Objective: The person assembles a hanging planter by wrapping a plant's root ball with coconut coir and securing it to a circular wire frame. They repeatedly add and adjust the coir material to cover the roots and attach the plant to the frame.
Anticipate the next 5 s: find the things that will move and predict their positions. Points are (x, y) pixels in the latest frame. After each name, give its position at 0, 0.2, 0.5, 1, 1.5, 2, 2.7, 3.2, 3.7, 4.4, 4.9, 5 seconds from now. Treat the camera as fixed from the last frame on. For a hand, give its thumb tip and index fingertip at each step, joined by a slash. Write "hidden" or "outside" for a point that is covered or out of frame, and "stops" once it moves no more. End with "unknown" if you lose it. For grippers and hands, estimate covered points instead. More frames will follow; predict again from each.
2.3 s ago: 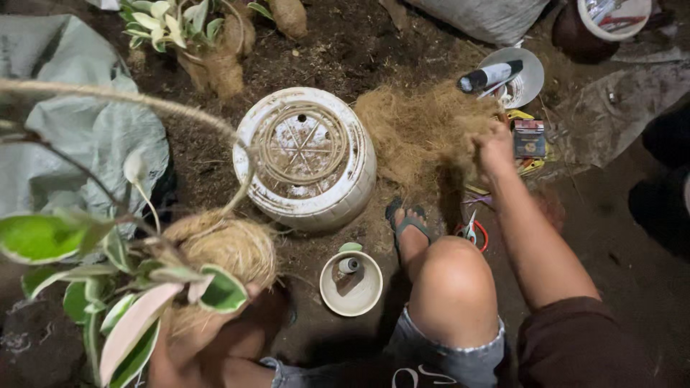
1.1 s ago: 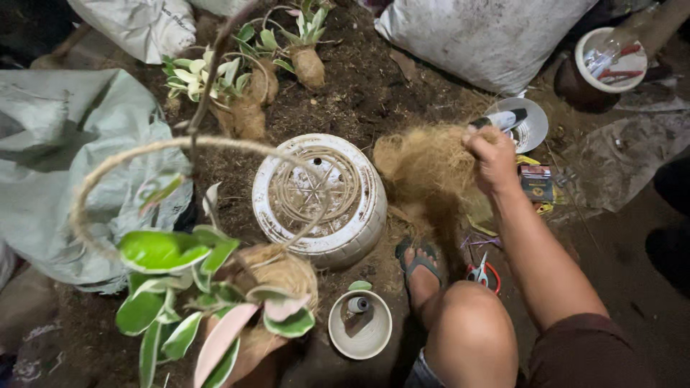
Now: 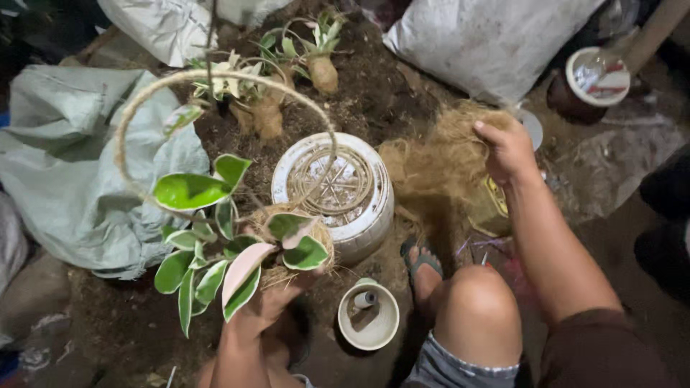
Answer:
variegated plant with coir root ball and hoop frame: hidden (251, 211) (296, 191) (351, 183) (322, 180) (282, 184) (302, 202) (317, 229) (324, 226) (301, 210) (303, 199) (299, 199)
tuft of brown coconut coir: (466, 135) (467, 134) (454, 139) (390, 181) (378, 179) (354, 180) (390, 183) (411, 166) (411, 172) (400, 179) (411, 178) (410, 179)
right hand: (481, 126)/(481, 118) (490, 119)/(482, 113) (477, 122)/(458, 109) (381, 188)/(374, 167) (386, 208)/(384, 164) (414, 170)/(428, 146) (393, 189)/(387, 175) (423, 156)/(409, 156) (405, 169)/(407, 169) (400, 183)/(390, 157) (403, 167)/(401, 158) (403, 162)/(399, 158)

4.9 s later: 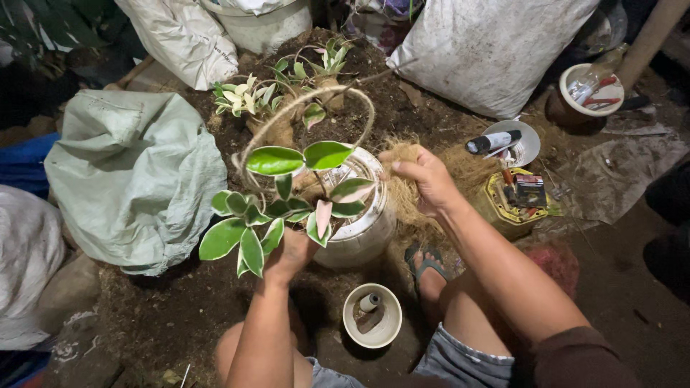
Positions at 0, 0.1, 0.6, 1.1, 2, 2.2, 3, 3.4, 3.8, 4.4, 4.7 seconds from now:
variegated plant with coir root ball and hoop frame: (302, 194) (299, 195) (297, 191) (310, 193) (319, 192) (316, 193) (309, 197) (317, 199) (319, 206) (320, 200) (332, 199)
tuft of brown coconut coir: (402, 172) (402, 173) (390, 172) (384, 158) (360, 173) (359, 173) (350, 175) (357, 188) (403, 154) (415, 168) (367, 190)
left hand: (304, 204)/(310, 190) (293, 202)/(302, 188) (315, 234)/(325, 199) (336, 241)/(337, 204) (341, 243)/(338, 209) (337, 236)/(335, 212) (332, 242)/(330, 226) (348, 256)/(345, 219) (339, 240)/(325, 199) (337, 237)/(323, 194) (341, 241)/(328, 198)
right hand: (395, 162)/(393, 154) (395, 157)/(391, 155) (382, 172)/(373, 162) (378, 172)/(374, 156) (371, 173)/(363, 166) (375, 183)/(365, 165) (366, 184)/(358, 179) (367, 203)/(355, 187) (403, 170)/(405, 156) (404, 186)/(405, 163) (381, 185)/(373, 171)

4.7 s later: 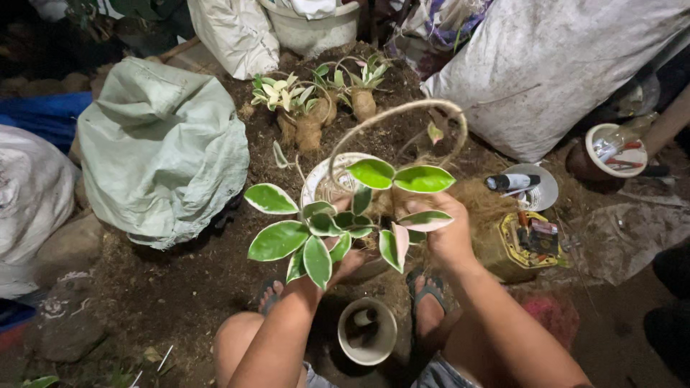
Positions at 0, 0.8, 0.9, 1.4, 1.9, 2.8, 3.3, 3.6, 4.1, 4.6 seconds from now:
variegated plant with coir root ball and hoop frame: (364, 207) (373, 218) (375, 220) (377, 228) (372, 228) (361, 224) (342, 207) (338, 207) (346, 233) (358, 234)
left hand: (365, 249)/(362, 205) (371, 267)/(376, 226) (371, 269)/(377, 227) (371, 277)/(379, 236) (370, 259)/(367, 221) (358, 261)/(349, 229) (367, 260)/(365, 234) (366, 260)/(362, 236) (354, 241)/(351, 220) (353, 236)/(357, 218)
right hand: (415, 202)/(410, 187) (405, 218)/(402, 207) (402, 216)/(399, 204) (396, 223)/(388, 207) (397, 235)/(388, 223) (403, 237)/(392, 206) (401, 225)/(407, 204) (397, 231)/(402, 207) (393, 269)/(386, 219) (376, 264)/(371, 235)

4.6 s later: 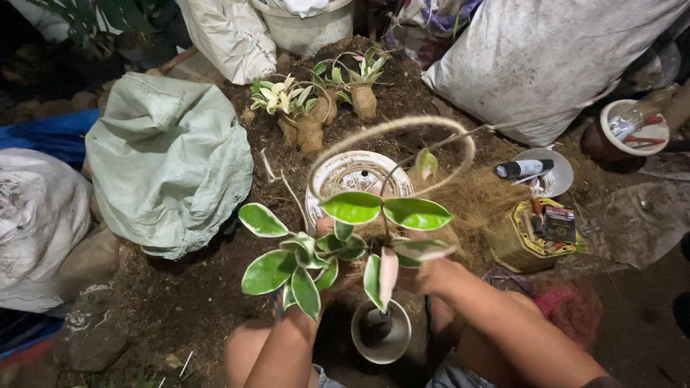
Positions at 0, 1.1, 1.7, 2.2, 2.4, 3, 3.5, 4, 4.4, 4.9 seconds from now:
variegated plant with coir root ball and hoop frame: (361, 237) (367, 205) (368, 215) (366, 198) (367, 194) (374, 195) (372, 199) (367, 217) (364, 219) (370, 222)
left hand: (355, 239)/(359, 221) (349, 233)/(350, 219) (345, 242)/(345, 230) (354, 235)/(353, 229) (357, 226)/(356, 221) (354, 219)/(352, 203) (340, 228)/(341, 215) (354, 229)/(354, 217) (378, 280)/(382, 246) (378, 274)/(373, 248)
right hand: (382, 266)/(374, 237) (397, 258)/(399, 215) (399, 260)/(398, 225) (389, 247)/(394, 200) (395, 240)/(403, 192) (399, 238)/(406, 193) (394, 253)/(398, 231) (389, 271)/(386, 235) (378, 276)/(377, 244) (403, 269)/(424, 206)

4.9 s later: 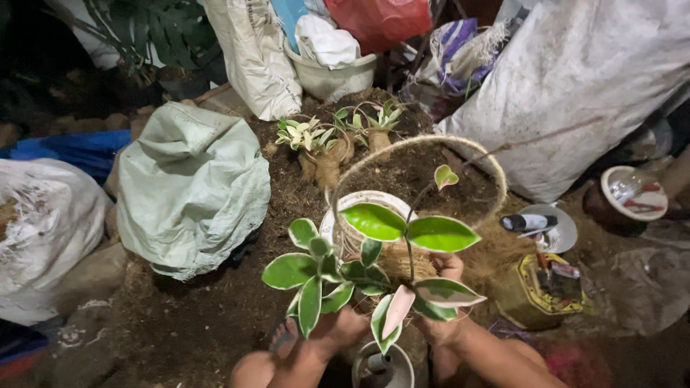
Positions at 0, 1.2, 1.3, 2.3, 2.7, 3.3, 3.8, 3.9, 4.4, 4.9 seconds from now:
variegated plant with coir root ball and hoop frame: (383, 257) (381, 221) (380, 218) (342, 231) (357, 241) (368, 247) (385, 234) (384, 231) (378, 230) (367, 220)
left hand: (388, 307)/(384, 282) (378, 258)/(375, 236) (373, 252)/(367, 234) (363, 285)/(371, 250) (368, 294)/(379, 257) (356, 281)/(380, 259) (374, 277)/(364, 234) (377, 273)/(370, 240) (400, 281)/(363, 238) (387, 259)/(335, 219)
right hand: (413, 304)/(434, 246) (387, 263)/(389, 239) (387, 262)/(394, 231) (381, 314)/(385, 268) (386, 283)/(390, 259) (400, 280)/(376, 250) (413, 266)/(400, 245) (416, 259)/(405, 257) (408, 256)/(397, 252) (398, 288)/(404, 261)

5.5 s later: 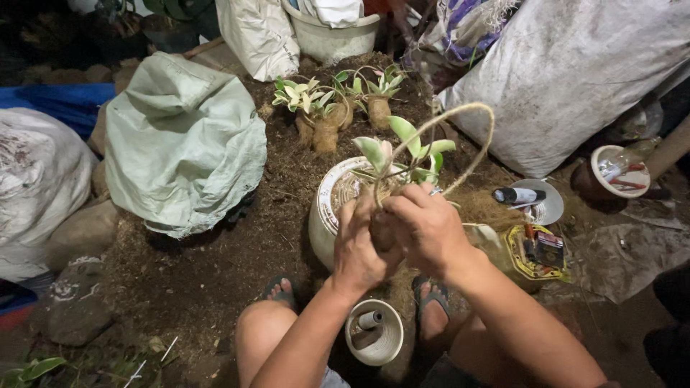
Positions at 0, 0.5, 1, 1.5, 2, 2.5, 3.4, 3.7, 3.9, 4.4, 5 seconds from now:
variegated plant with coir root ball and hoop frame: (397, 181) (406, 183) (364, 184) (376, 188) (374, 193) (386, 190) (379, 177) (372, 174) (359, 178) (354, 179) (336, 179)
left hand: (406, 238)/(365, 187) (412, 240)/(390, 212) (378, 237)/(354, 207) (382, 249)/(350, 221) (381, 246)/(355, 220) (391, 240)/(361, 210) (371, 219)/(331, 189) (375, 223)/(360, 192) (369, 225)/(351, 196) (363, 228)/(373, 218) (359, 209)/(359, 213)
right hand: (393, 222)/(386, 207) (392, 216)/(395, 207) (400, 240)/(402, 224) (408, 225)/(410, 210) (403, 228)/(400, 220) (406, 226)/(402, 227) (385, 229)/(398, 210) (385, 226)/(398, 203) (379, 228)/(390, 204) (377, 226)/(387, 206) (366, 259)/(389, 222)

